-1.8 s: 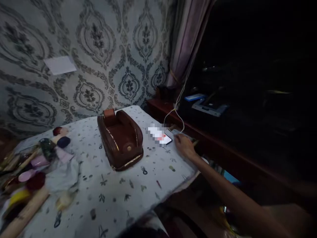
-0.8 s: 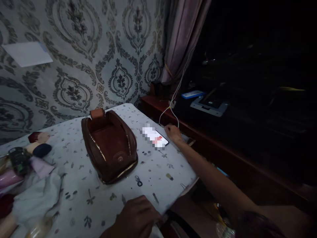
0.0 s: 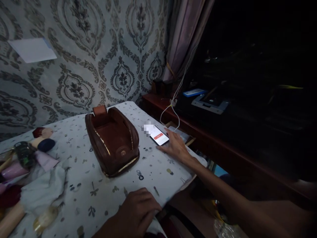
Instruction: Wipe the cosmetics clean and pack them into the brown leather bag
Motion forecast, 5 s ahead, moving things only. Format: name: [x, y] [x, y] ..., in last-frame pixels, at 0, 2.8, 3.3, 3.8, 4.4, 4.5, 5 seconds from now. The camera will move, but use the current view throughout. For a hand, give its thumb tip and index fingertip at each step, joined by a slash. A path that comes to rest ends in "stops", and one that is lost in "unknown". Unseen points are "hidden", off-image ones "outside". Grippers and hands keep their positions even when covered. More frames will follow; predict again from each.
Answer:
white wipe: [44, 189] [46, 185] outside hidden hidden hidden hidden
small round cream-colored container: [45, 219] [45, 219] [48, 212] [43, 182] [28, 176] stops
left hand: [156, 209]/[163, 214] [45, 188]/[48, 186] outside outside outside/[7, 228] outside/[4, 231] [58, 208]/[56, 212]

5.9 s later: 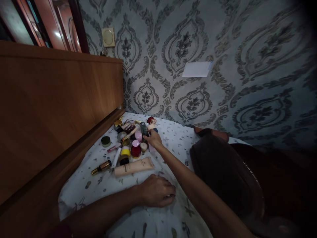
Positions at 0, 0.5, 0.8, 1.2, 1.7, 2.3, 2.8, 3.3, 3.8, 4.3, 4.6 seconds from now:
green translucent bottle: [145, 130] [152, 144] stops
dark red jar with white lid: [130, 128] [130, 128] [139, 128] [149, 127] [163, 126] [163, 132] stops
right hand: [144, 136]/[148, 132] [152, 142]/[153, 138] unknown

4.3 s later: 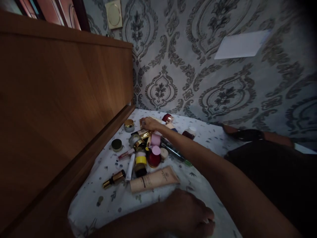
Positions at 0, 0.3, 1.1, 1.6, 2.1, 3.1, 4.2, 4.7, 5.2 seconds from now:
white wipe: hidden hidden hidden hidden hidden outside hidden outside [192, 225]
red jar with rose-gold lid: [168, 119] [168, 119] [168, 119] [168, 119] [168, 119] [168, 119] [166, 119] [172, 112] [214, 157]
small pink bottle: [156, 150] [156, 150] [156, 150] [156, 150] [156, 150] [166, 153] [170, 153] stops
left hand: [215, 231]/[207, 223] [216, 230]/[206, 223] [214, 230]/[207, 225] [213, 230]/[206, 225] [210, 228]/[206, 227] [210, 226]/[205, 227] [213, 228]/[206, 226] [210, 228]/[207, 228] [209, 201]/[202, 206]

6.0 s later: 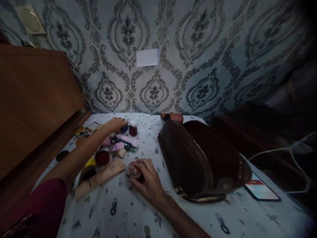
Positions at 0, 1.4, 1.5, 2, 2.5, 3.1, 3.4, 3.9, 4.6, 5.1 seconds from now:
white wipe: hidden hidden hidden [127, 179] [120, 184] [119, 171] [133, 173] [146, 178] [139, 190] [133, 196]
red jar with rose-gold lid: [135, 173] [135, 175] [135, 174] [136, 169] [134, 173] [134, 175] [140, 181] [148, 180] [149, 187] [142, 189]
left hand: [121, 132]/[127, 125] [129, 126]/[128, 122] [129, 126]/[128, 123] [131, 157]/[131, 155] [116, 189]/[117, 189] [118, 165]/[117, 168] [134, 171]/[133, 165] [142, 183]/[146, 172] [141, 197]/[144, 179] [135, 181]/[132, 179]
right hand: [131, 178]/[131, 165] [130, 178]/[131, 166] [128, 181]/[131, 165] [130, 182]/[134, 157] [129, 181]/[133, 160] [136, 177]/[136, 167] [142, 170]/[139, 166] [148, 165]/[143, 165] [149, 163]/[137, 178] [135, 185]/[135, 177]

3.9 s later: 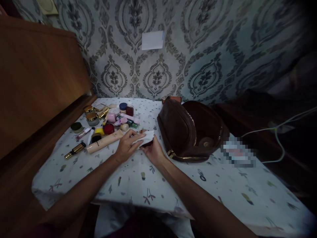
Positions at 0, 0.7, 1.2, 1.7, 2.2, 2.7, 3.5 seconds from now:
white wipe: [146, 138] [139, 145] [134, 149] [127, 146] [135, 143] [131, 145] [133, 141]
red jar with rose-gold lid: [147, 142] [149, 147] [144, 145] [138, 145] [143, 142] [145, 144] [131, 154]
left hand: [142, 140]/[146, 134] [141, 145]/[144, 141] [137, 139]/[135, 139] [133, 134]/[135, 135] [144, 147]/[139, 139] [140, 147]/[134, 144] [134, 135]/[133, 141]
right hand: [148, 131]/[143, 132] [149, 129]/[138, 141] [136, 142]/[137, 140] [136, 144]/[135, 137] [145, 135]/[139, 137] [146, 134]/[137, 145] [135, 138]/[131, 150]

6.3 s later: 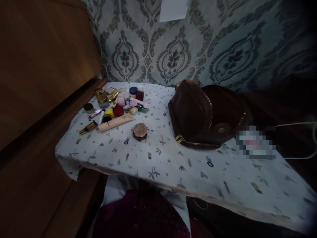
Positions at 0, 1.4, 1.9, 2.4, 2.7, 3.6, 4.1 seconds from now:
white wipe: hidden hidden hidden [144, 131] [144, 128] [137, 131] [134, 129]

